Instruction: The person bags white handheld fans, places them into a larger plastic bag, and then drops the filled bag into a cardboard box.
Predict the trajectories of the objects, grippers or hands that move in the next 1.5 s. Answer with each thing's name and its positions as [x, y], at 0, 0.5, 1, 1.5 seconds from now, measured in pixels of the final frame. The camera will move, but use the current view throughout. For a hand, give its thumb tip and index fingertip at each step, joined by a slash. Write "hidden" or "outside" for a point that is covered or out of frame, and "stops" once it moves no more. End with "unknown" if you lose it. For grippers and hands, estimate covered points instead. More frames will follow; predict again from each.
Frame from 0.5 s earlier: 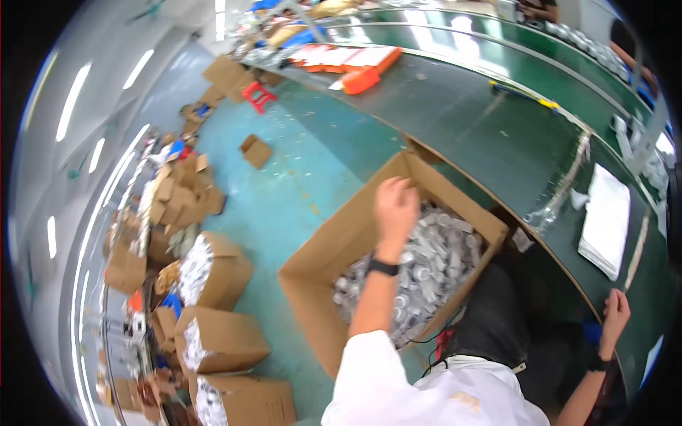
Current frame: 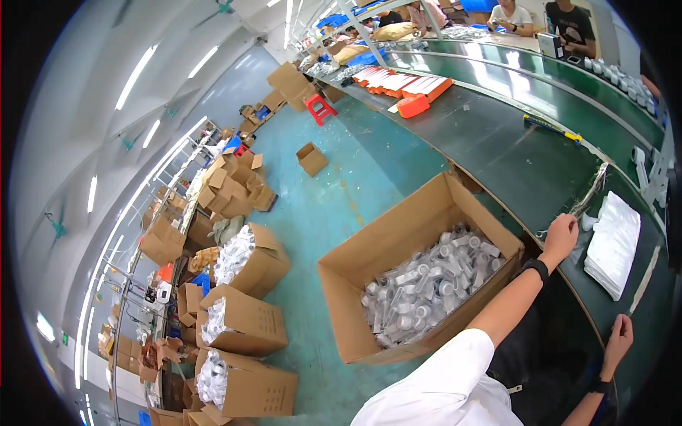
left hand: [577, 223]/[575, 222] [565, 215]/[561, 214] stops

